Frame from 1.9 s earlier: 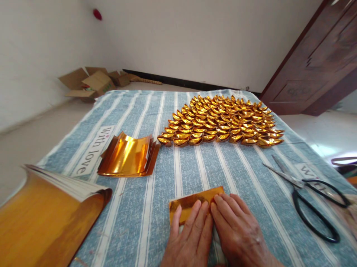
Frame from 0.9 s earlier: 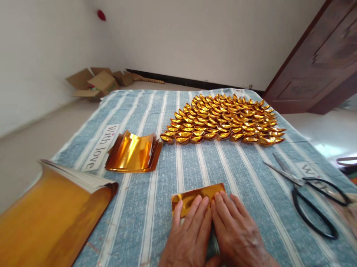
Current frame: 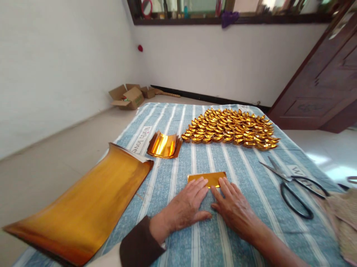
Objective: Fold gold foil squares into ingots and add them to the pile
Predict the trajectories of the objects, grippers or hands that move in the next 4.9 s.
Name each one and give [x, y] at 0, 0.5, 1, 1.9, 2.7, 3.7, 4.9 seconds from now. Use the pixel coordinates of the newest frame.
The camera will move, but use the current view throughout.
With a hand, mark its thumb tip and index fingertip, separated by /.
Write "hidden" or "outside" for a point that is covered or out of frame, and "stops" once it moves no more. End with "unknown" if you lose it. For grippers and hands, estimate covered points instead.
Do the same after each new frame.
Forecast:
folded gold foil sheet: [208, 180] [207, 180] [207, 181] [207, 180] [206, 181] [209, 176] [217, 177]
left hand: [211, 218]/[210, 189] [199, 203]/[201, 190] [192, 200]/[194, 190] [189, 199]/[193, 190] [190, 200]/[193, 193] [200, 186]/[200, 190] [205, 185]/[209, 183]
right hand: [215, 203]/[212, 188] [217, 199]/[215, 188] [222, 196]/[218, 186] [226, 192]/[225, 185] [207, 194]/[205, 193] [212, 186]/[210, 189] [213, 185]/[213, 192]

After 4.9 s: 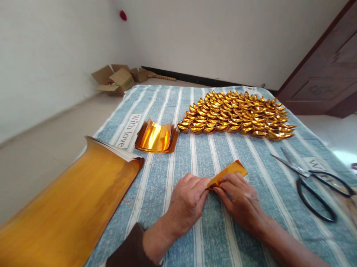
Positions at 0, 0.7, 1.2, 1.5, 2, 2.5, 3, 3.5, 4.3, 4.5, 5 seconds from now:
left hand: [208, 188]/[213, 183] [206, 183]/[209, 180] [213, 209]/[218, 195] [213, 208]/[217, 194] [214, 208]/[217, 194] [214, 207]/[217, 194] [213, 208]/[217, 194] [216, 206]/[218, 191] [218, 205]/[219, 188] stops
right hand: [218, 186]/[218, 193] [217, 181]/[219, 189] [217, 180]/[220, 189] [217, 180]/[220, 188] [217, 179]/[220, 188] [217, 179]/[221, 189] [217, 178]/[221, 189] [217, 178]/[220, 190] [217, 182]/[220, 190] [218, 183]/[221, 188] [223, 184]/[224, 190]

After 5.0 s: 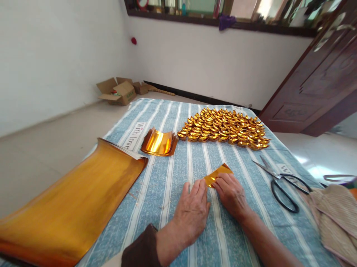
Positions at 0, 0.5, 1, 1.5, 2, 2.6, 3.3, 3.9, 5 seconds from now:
folded gold foil sheet: [215, 177] [213, 178] [214, 178] [214, 177] [214, 176] [214, 175] [213, 182] [202, 183] [204, 186]
left hand: [210, 200]/[208, 186] [212, 207]/[213, 193] [213, 204]/[213, 188] [213, 205]/[212, 186] [208, 205]/[206, 186] [201, 194]/[200, 180] [202, 182]/[200, 171] [195, 176]/[195, 171] [200, 186]/[202, 177]
right hand: [214, 182]/[215, 189] [215, 184]/[216, 191] [215, 182]/[216, 189] [213, 182]/[215, 186] [215, 182]/[217, 185] [215, 182]/[217, 187] [207, 194]/[209, 200] [201, 181]/[202, 184] [205, 179]/[206, 180]

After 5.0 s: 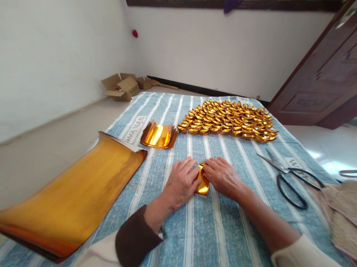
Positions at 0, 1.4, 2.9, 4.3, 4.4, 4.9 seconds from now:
folded gold foil sheet: [202, 179] [200, 174] stops
left hand: [199, 179]/[201, 171] [195, 183]/[197, 187] [189, 174]/[191, 179] stops
right hand: [204, 172]/[205, 173] [200, 184]/[204, 178] [205, 178]/[205, 181] stops

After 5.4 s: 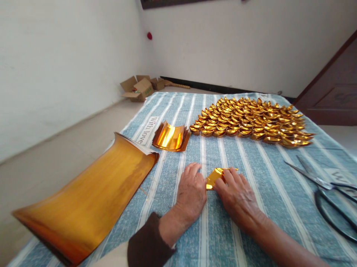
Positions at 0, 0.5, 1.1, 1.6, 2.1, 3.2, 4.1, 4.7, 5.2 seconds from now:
left hand: [203, 178]/[205, 184] [203, 178]/[206, 182] [204, 179]/[206, 183] [203, 179]/[206, 183] [203, 178]/[205, 183] [221, 230]/[216, 203] [217, 231]/[215, 204] [218, 230]/[214, 203] [224, 231]/[213, 191]
right hand: [219, 185]/[219, 188] [220, 184]/[220, 184] [232, 184]/[225, 174] [218, 193]/[210, 181] [216, 195]/[209, 181] [216, 195]/[210, 182] [216, 195]/[210, 181] [214, 195]/[210, 181] [214, 198]/[210, 181]

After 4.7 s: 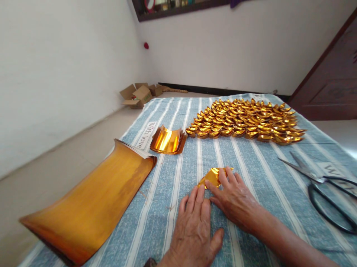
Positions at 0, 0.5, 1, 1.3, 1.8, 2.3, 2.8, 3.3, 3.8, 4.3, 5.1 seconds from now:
folded gold foil sheet: [213, 178] [213, 178] [214, 178] [214, 178] [214, 179] [213, 179] [213, 179] [214, 178] [212, 178] [213, 179] [216, 191]
left hand: [216, 229]/[211, 202] [222, 229]/[209, 191] [223, 223]/[210, 190] [224, 223]/[210, 191] [224, 223]/[210, 191] [223, 224]/[209, 192] [220, 223]/[209, 192] [214, 217]/[208, 190] [201, 182]/[203, 186] [202, 183]/[205, 180] [214, 200]/[212, 200]
right hand: [212, 195]/[206, 181] [212, 198]/[207, 181] [210, 203]/[206, 181] [212, 212]/[206, 185] [216, 210]/[208, 188] [219, 207]/[214, 192] [220, 206]/[215, 192] [222, 201]/[220, 192] [226, 172]/[221, 175] [225, 173]/[222, 176] [224, 194]/[231, 201]

